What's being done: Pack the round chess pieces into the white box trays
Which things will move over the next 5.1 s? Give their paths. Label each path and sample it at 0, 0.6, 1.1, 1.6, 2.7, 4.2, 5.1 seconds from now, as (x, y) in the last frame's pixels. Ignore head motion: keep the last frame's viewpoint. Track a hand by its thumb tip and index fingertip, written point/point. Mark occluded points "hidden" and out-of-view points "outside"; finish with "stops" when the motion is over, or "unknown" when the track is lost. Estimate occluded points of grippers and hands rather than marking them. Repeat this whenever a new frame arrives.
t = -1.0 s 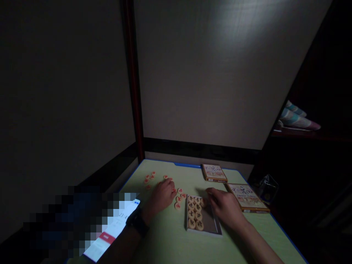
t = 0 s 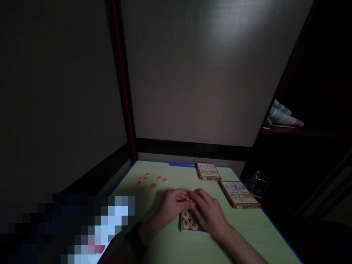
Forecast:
round wooden chess piece with red character: (188, 198) (200, 191) (202, 186) (177, 181) hidden hidden hidden
left hand: (192, 204)/(190, 198) (182, 191)/(181, 189) (168, 188)/(167, 189) (176, 194)/(175, 195) (197, 222)/(198, 223) (182, 194)/(184, 192) (203, 216)/(208, 207)
right hand: (191, 205)/(186, 195) (200, 193)/(197, 192) (200, 185)/(198, 186) (179, 186)/(176, 186) (145, 184)/(142, 184) (207, 205)/(198, 201) (205, 206)/(200, 197)

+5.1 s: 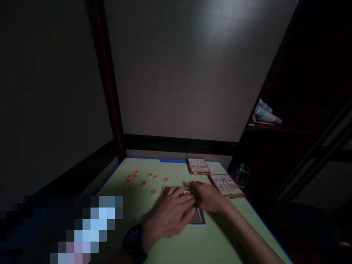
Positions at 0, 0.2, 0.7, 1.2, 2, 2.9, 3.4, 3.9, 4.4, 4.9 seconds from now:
round wooden chess piece with red character: hidden hidden hidden hidden hidden hidden (162, 203) (162, 203) (163, 201) (184, 181)
left hand: (193, 210)/(198, 200) (191, 208)/(195, 199) (191, 208)/(194, 198) (191, 208)/(194, 198) (191, 209)/(194, 199) (186, 198)/(187, 188) (124, 183)/(129, 182) (159, 205)/(167, 199) (160, 199)/(167, 199) (185, 185)/(185, 184)
right hand: (195, 200)/(191, 192) (195, 197)/(189, 190) (194, 196)/(189, 192) (195, 198)/(188, 190) (193, 198)/(190, 193) (195, 199)/(189, 192) (200, 185)/(192, 180) (202, 182)/(193, 179) (200, 184)/(192, 181) (189, 188)/(181, 183)

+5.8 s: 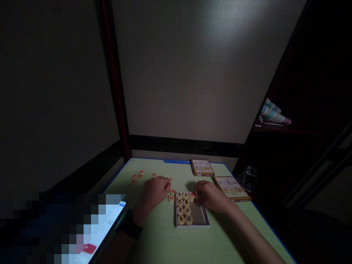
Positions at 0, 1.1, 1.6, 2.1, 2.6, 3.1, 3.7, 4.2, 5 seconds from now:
round wooden chess piece with red character: (171, 197) (171, 195) (171, 195) (174, 186) (185, 186) (192, 182) (194, 181) (184, 178) hidden
left hand: (168, 183)/(167, 188) (171, 201)/(171, 194) (169, 198)/(171, 194) (173, 189)/(172, 186) (187, 191)/(179, 182) (180, 184)/(178, 180) (171, 183)/(176, 182) (152, 177)/(153, 176) (181, 197)/(180, 200)
right hand: (201, 201)/(197, 199) (197, 201)/(192, 198) (195, 200)/(192, 198) (194, 198)/(190, 195) (188, 193)/(180, 184) (193, 186)/(189, 183) (192, 184)/(192, 180) (187, 182)/(183, 180) (163, 172)/(159, 174)

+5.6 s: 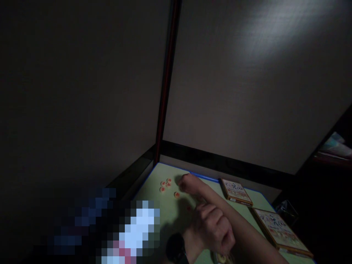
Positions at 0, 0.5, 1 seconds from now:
left hand: (226, 227)/(224, 231) (223, 223)/(221, 226) (222, 219)/(219, 223)
right hand: (184, 187)/(181, 190) (173, 180)/(168, 181) (172, 184)/(169, 186)

